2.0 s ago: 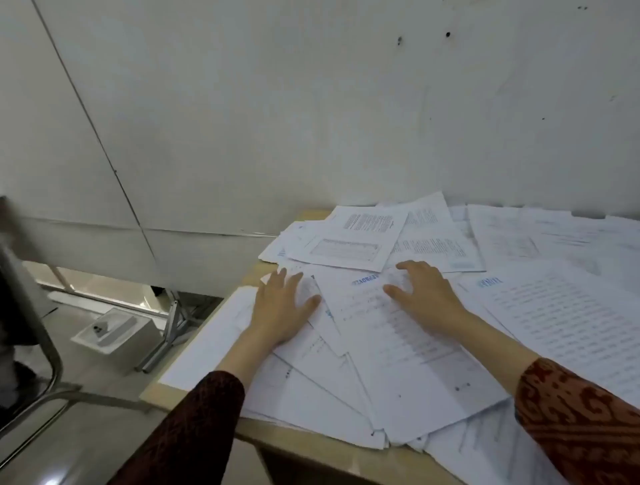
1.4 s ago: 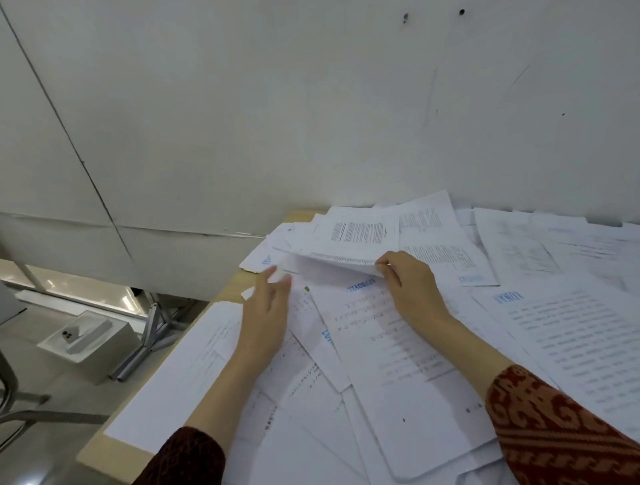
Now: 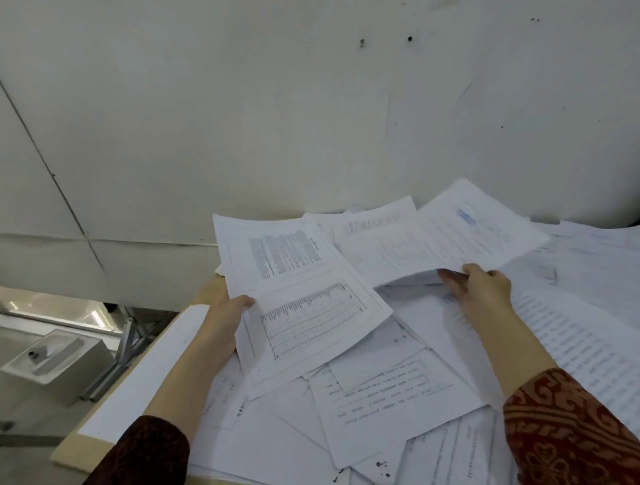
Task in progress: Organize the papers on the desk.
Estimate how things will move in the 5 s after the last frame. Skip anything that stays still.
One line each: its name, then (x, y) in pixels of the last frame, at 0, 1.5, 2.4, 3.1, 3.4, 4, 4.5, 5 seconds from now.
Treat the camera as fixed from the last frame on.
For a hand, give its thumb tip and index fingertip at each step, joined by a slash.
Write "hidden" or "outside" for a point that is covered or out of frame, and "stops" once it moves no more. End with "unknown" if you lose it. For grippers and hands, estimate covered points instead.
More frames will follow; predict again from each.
stack of white papers: hidden (325, 288) (349, 317) (346, 339) (372, 340) (360, 330) (330, 311) (341, 313)
sheet with printed chart: (295, 295) (294, 345) (340, 381) hidden hidden hidden hidden hidden
worksheet stamped APPROVED: (450, 238) (348, 281) (351, 298) (317, 264) hidden hidden hidden hidden
typed sheet stamped LUNAS: (585, 345) (585, 345) (585, 345) (381, 367) (397, 363) (378, 344) (344, 313) (349, 313)
sheet with two text blocks: (393, 241) (393, 241) (393, 241) (393, 241) (393, 241) (393, 241) (393, 241) (407, 236)
left hand: (253, 298)/(248, 277) (280, 266)/(281, 260) (299, 291)/(300, 270) (304, 296)/(311, 286) (321, 302)/(321, 287) (312, 303)/(310, 278) (278, 293)/(270, 268) (284, 296)/(279, 275)
right hand: (462, 265)/(464, 264) (420, 263)/(409, 267) (473, 370)/(482, 340) (446, 346)/(443, 358) (454, 340)/(447, 354) (464, 361)/(461, 319) (417, 283)/(419, 261) (464, 238)/(458, 248)

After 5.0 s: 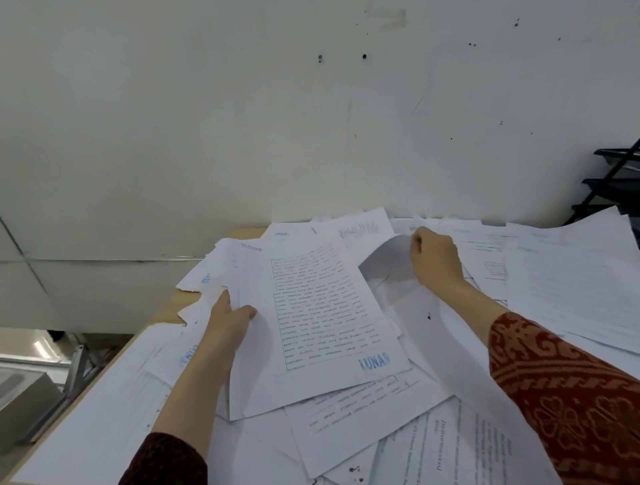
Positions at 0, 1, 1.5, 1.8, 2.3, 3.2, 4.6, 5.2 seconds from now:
stack of white papers: (310, 320) (307, 326) (330, 331) (345, 338) (335, 359) (344, 354) (358, 346) (402, 352)
typed sheet stamped LUNAS: (315, 318) (329, 387) (365, 392) (380, 405) hidden hidden hidden hidden
sheet with two text blocks: (370, 240) (313, 308) (334, 317) (359, 325) (325, 380) (319, 373) hidden hidden
worksheet with handwritten tables: (433, 254) (433, 254) (433, 254) (433, 254) (336, 284) (361, 287) (357, 345) (401, 357)
handwritten sheet with blue stamp: (570, 280) (570, 280) (570, 280) (570, 280) (570, 280) (570, 280) (570, 280) (442, 271)
left hand: (251, 307)/(245, 286) (249, 278)/(247, 285) (275, 304)/(273, 287) (290, 309)/(291, 287) (304, 305)/(299, 286) (304, 303)/(294, 283) (304, 303)/(313, 288) (338, 311)/(345, 301)
right hand: (423, 240)/(418, 250) (370, 352)/(358, 346) (435, 303)/(444, 272) (446, 282)/(444, 290) (339, 346)/(354, 362) (439, 279)/(439, 280) (464, 307)/(498, 265) (503, 304)/(491, 311)

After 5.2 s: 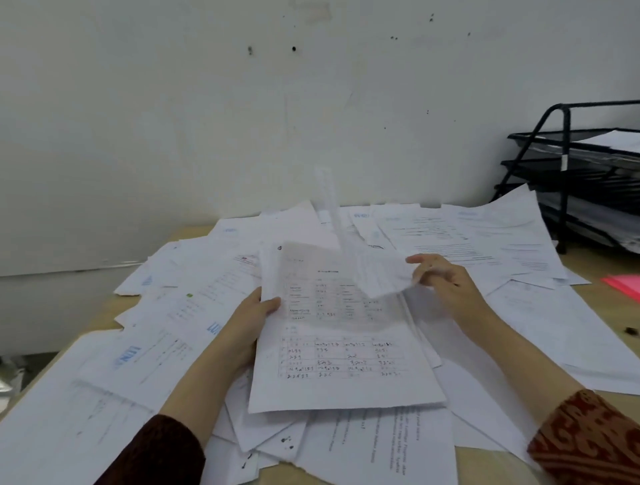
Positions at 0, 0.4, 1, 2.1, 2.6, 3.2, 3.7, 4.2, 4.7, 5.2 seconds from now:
stack of white papers: (340, 330) (341, 341) (343, 337) (339, 335) (353, 355) (346, 324) (334, 248) (285, 158) (257, 185) (323, 214)
worksheet with handwritten tables: (340, 335) (395, 382) hidden hidden hidden hidden hidden hidden hidden hidden
handwritten sheet with blue stamp: (360, 250) (332, 316) (341, 331) (336, 323) (301, 287) hidden hidden hidden hidden hidden
Japanese worksheet with empty table: (450, 245) (450, 245) (450, 245) (396, 276) (378, 363) (350, 314) (345, 236) (298, 134) (257, 164) (329, 219)
left hand: (278, 298)/(286, 289) (273, 305)/(272, 314) (299, 310)/(301, 294) (282, 293)/(294, 292) (314, 316)/(303, 292) (308, 305)/(298, 284) (290, 260)/(282, 237) (231, 183)/(222, 160) (205, 207)/(194, 186) (275, 205)/(247, 191)
right hand: (425, 276)/(412, 284) (415, 271)/(428, 286) (381, 244)/(370, 238) (439, 279)/(427, 283) (411, 258)/(397, 254) (401, 263)/(398, 258) (381, 230)/(376, 233) (367, 152)/(335, 167) (357, 196)/(326, 214) (377, 219)/(376, 190)

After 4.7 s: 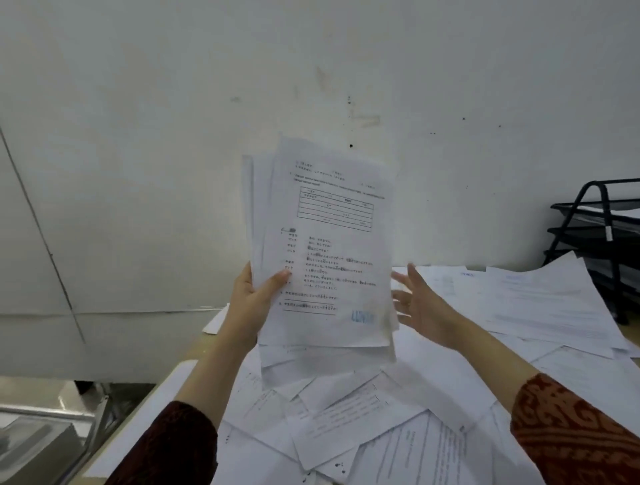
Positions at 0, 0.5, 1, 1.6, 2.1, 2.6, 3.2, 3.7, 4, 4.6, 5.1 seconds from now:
stack of white papers: (325, 255) (373, 276) (429, 285) (408, 342) (355, 361) (352, 360) (347, 362) (357, 360) (361, 353) (362, 347) (396, 391)
Japanese worksheet with empty table: (330, 245) (378, 281) (429, 285) (408, 342) hidden hidden hidden hidden hidden hidden hidden
sheet with red and green highlights: (283, 334) (283, 334) (283, 334) (305, 315) (341, 353) (343, 357) (342, 358) (352, 356) (358, 351) (357, 344) (370, 343)
densely written worksheet stamped LUNAS: (243, 385) (243, 385) (243, 385) (243, 385) (243, 385) (243, 385) (242, 406) (240, 379) (227, 334) (220, 266) (410, 332)
left hand: (289, 270)/(283, 255) (336, 269)/(316, 258) (339, 360)/(317, 332) (272, 324)/(277, 307) (400, 350)/(391, 344) (209, 373)/(170, 380) (229, 394)/(200, 368) (190, 325)/(193, 333) (165, 274)/(173, 276) (135, 308)/(129, 302) (341, 376)/(344, 377)
right hand: (399, 265)/(375, 276) (418, 282)/(416, 258) (461, 301)/(462, 290) (441, 335)/(435, 324) (386, 328)/(379, 329) (383, 346)/(377, 330) (381, 351)/(375, 334) (389, 348)/(385, 332) (398, 344)/(396, 329) (398, 344)/(396, 329) (399, 345)/(400, 344)

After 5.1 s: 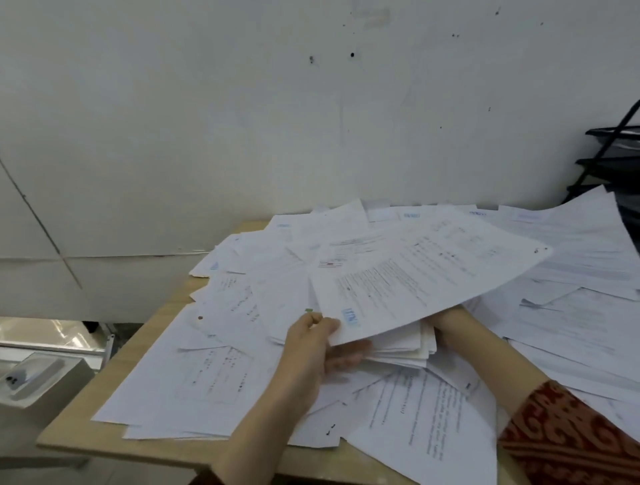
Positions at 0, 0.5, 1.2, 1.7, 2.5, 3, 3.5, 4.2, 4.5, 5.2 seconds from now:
stack of white papers: (395, 335) (384, 299) (416, 273) (416, 272) (436, 274) (438, 274) (427, 255) (432, 256) (427, 257) (436, 279)
sheet with red and green highlights: (369, 286) (384, 284) hidden hidden hidden hidden hidden hidden hidden hidden
densely written worksheet stamped LUNAS: (420, 275) (297, 291) (411, 271) (411, 267) (437, 263) (437, 263) (423, 240) (424, 241) (419, 237) hidden
lined worksheet stamped APPROVED: hidden hidden (298, 303) (287, 259) (290, 194) (312, 229) (331, 303) (336, 322) (332, 323) (376, 319)
typed list sheet stamped LUNAS: (333, 378) (333, 378) (333, 378) (321, 356) (327, 308) (340, 342) (427, 336) stops
left hand: (335, 322)/(338, 322) (362, 338)/(368, 333) (282, 292)/(250, 290) (256, 269)/(259, 251) (230, 221)/(228, 208) (256, 248)/(257, 238) (292, 326)/(283, 359) (377, 287)/(367, 273) (360, 263)/(352, 268) (307, 256)/(312, 256)
right hand: (401, 289)/(401, 287) (402, 263)/(395, 266) (448, 279)/(445, 262) (450, 279)/(448, 262) (451, 281)/(445, 264) (448, 279)/(444, 261) (442, 272)/(438, 261) (444, 282)/(439, 264) (449, 283)/(443, 265) (447, 268)/(442, 262)

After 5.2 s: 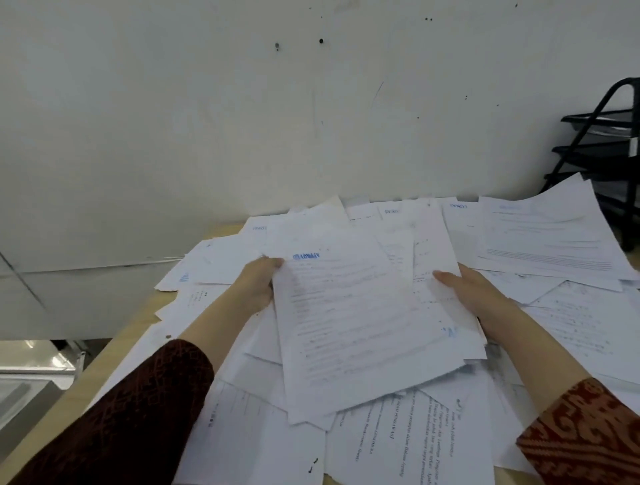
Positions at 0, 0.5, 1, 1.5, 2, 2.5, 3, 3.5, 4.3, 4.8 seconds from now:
stack of white papers: (420, 280) (407, 305) (402, 303) (403, 305) (407, 294) (412, 319) (413, 286) (446, 266) (428, 262) (424, 277)
lined worksheet stamped APPROVED: (360, 325) (398, 325) (403, 318) (404, 310) (407, 304) (423, 353) hidden hidden hidden hidden
typed list sheet stamped LUNAS: (268, 335) (292, 336) (274, 310) (267, 249) (253, 210) (366, 272) (404, 292) (441, 271) (423, 267) hidden
answer sheet stamped APPROVED: hidden hidden hidden hidden hidden hidden (258, 254) (258, 254) (241, 209) (409, 278)
left hand: (283, 261)/(288, 261) (297, 275)/(310, 266) (254, 289)/(253, 285) (209, 253)/(211, 239) (189, 219)/(190, 206) (312, 269)/(314, 256) (304, 274)/(287, 253) (320, 274)/(317, 261) (203, 236)/(207, 221) (359, 345)/(385, 321)
right hand: (431, 269)/(426, 262) (428, 280)/(425, 268) (423, 282)/(424, 269) (432, 282)/(427, 268) (433, 281)/(426, 270) (441, 269)/(429, 269) (448, 274)/(448, 255) (484, 261)/(488, 245) (464, 263)/(468, 246) (450, 268)/(452, 255)

